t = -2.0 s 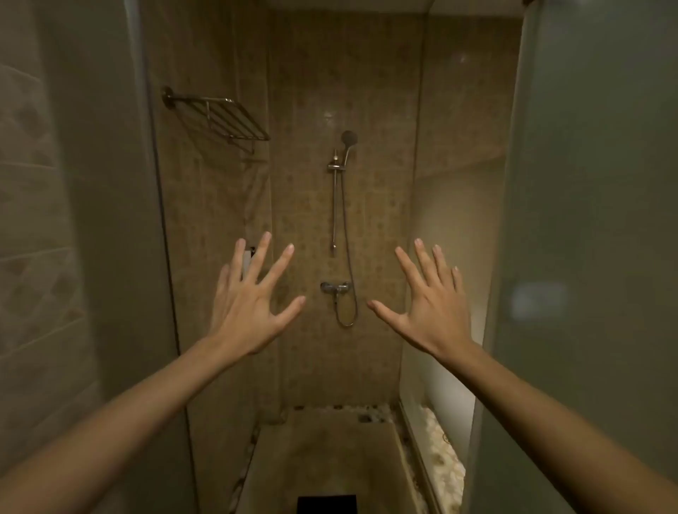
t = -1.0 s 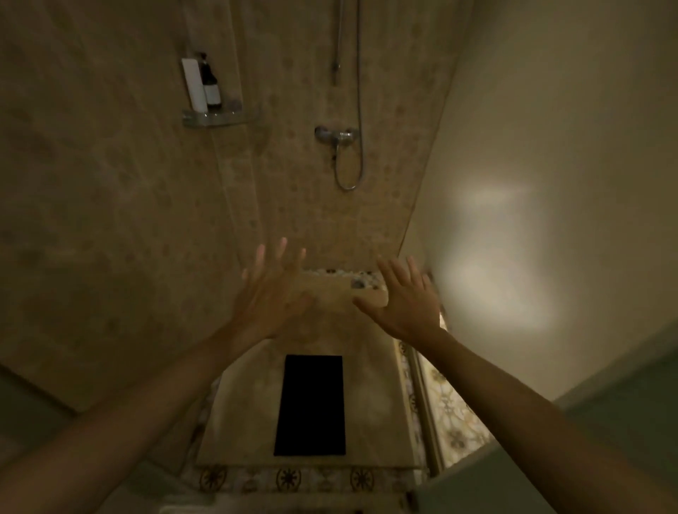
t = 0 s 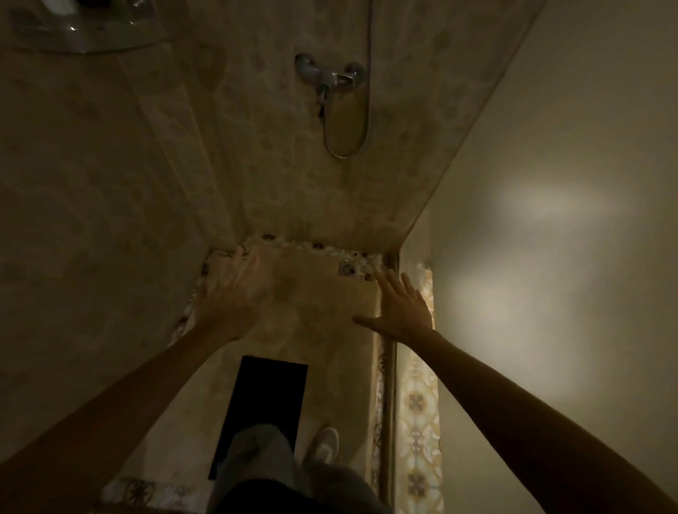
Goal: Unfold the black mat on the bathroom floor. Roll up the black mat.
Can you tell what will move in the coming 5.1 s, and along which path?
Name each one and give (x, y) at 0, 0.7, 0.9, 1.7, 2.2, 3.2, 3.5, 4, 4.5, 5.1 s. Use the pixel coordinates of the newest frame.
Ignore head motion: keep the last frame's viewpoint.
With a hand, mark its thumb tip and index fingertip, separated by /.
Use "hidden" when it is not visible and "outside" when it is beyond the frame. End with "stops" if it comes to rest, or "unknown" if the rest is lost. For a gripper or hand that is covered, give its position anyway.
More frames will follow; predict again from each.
black rubber mat: (266, 403) (266, 403) (266, 403) (266, 403) (266, 403) (266, 403) (263, 414) (262, 420) stops
left hand: (270, 293)/(253, 256) (259, 225)/(229, 211) (246, 221)/(214, 214) (184, 338)/(152, 380) (252, 349)/(246, 390) (284, 362)/(274, 387) (280, 372)/(275, 384) (280, 375)/(278, 383) (278, 378)/(278, 388) (282, 390)/(275, 402)
right hand: (352, 317)/(378, 267) (302, 229)/(303, 196) (282, 217)/(271, 183) (175, 299)/(111, 316) (217, 336)/(175, 374) (266, 357)/(260, 391) (263, 359)/(261, 390) (254, 378)/(255, 383) (259, 373)/(252, 386) (247, 382)/(250, 393)

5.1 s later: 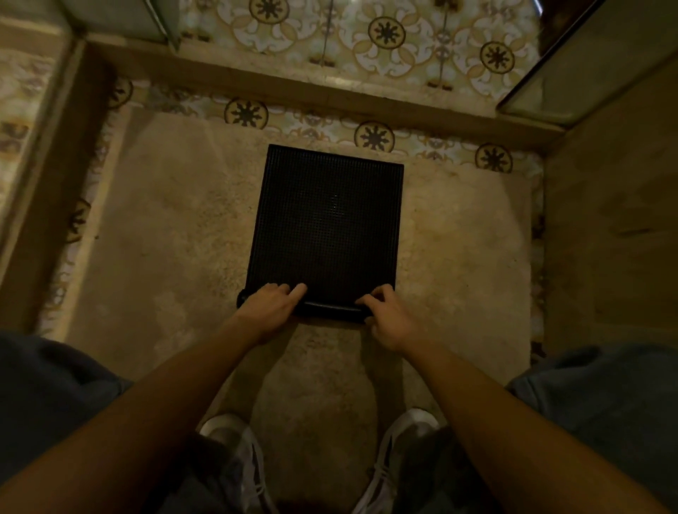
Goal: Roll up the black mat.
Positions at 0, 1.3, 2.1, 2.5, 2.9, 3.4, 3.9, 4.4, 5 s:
black rubber mat: (326, 235) (357, 181) (345, 159) (340, 161) (338, 160) (342, 147) (344, 146) (345, 132) (343, 124)
left hand: (288, 304)/(302, 281) (302, 271)/(309, 250) (321, 250)/(311, 232) (321, 232)/(313, 209) (333, 227)/(328, 199) (337, 205)/(323, 186) (345, 200)/(323, 165) (327, 184)/(331, 145) (325, 169)/(331, 137)
right hand: (370, 321)/(359, 300) (367, 303)/(358, 262) (349, 252)/(356, 231) (349, 232)/(355, 223) (350, 210)/(358, 204) (353, 191)/(358, 194) (349, 152)/(355, 154) (332, 177)/(353, 149) (348, 177)/(352, 143)

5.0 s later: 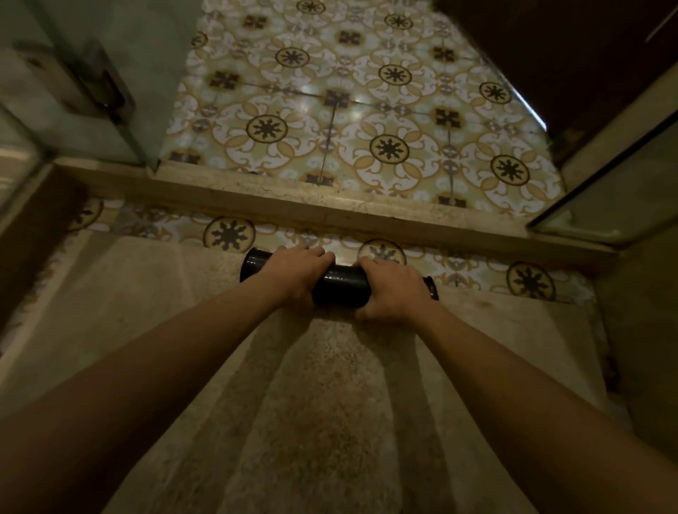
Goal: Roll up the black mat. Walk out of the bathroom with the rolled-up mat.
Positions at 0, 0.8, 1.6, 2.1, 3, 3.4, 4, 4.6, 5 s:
black rubber mat: (340, 285) (316, 361) hidden hidden hidden hidden outside outside outside
left hand: (320, 303)/(329, 263) (264, 395)/(290, 333) unknown
right hand: (349, 313)/(354, 270) (352, 417)/(354, 347) unknown

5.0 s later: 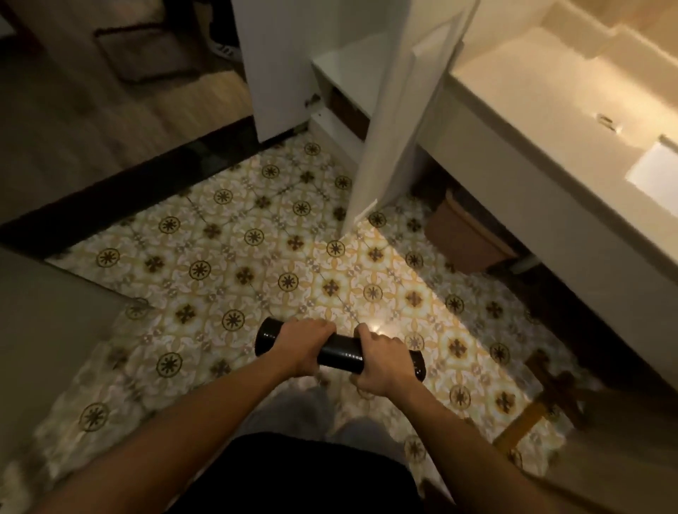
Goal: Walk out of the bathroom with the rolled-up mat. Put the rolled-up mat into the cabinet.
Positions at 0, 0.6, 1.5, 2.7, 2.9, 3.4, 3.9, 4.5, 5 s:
black rubber mat: (340, 352) (297, 194) (306, 81) (341, 127) stops
left hand: (320, 364)/(329, 337) (283, 199)/(290, 184) (288, 80)/(304, 73) (331, 124)/(339, 118) (330, 126)/(341, 120) (328, 121)/(343, 116) (327, 124)/(343, 113) (329, 117)/(343, 110) (325, 124)/(340, 111)
right hand: (351, 372)/(358, 336) (309, 209)/(311, 188) (305, 85)/(318, 81) (343, 135)/(350, 123) (347, 139)/(354, 127) (350, 141)/(357, 128) (350, 142)/(356, 125) (351, 140)/(358, 127) (345, 144)/(356, 126)

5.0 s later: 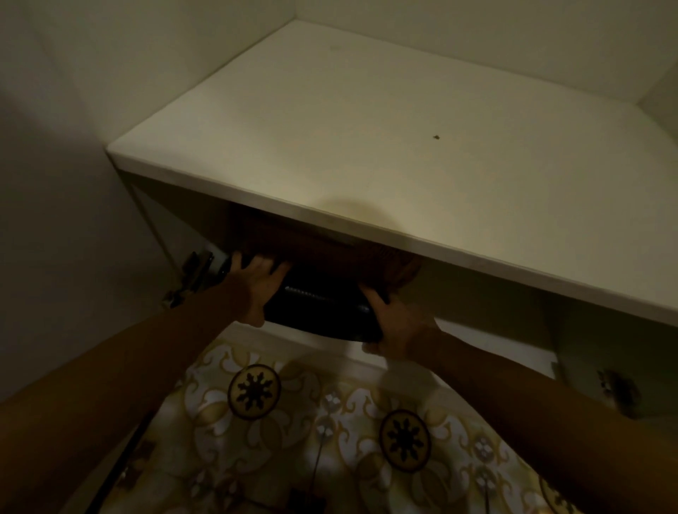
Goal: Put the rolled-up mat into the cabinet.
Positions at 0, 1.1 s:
right hand: (363, 347)/(361, 280) (368, 333)/(370, 276)

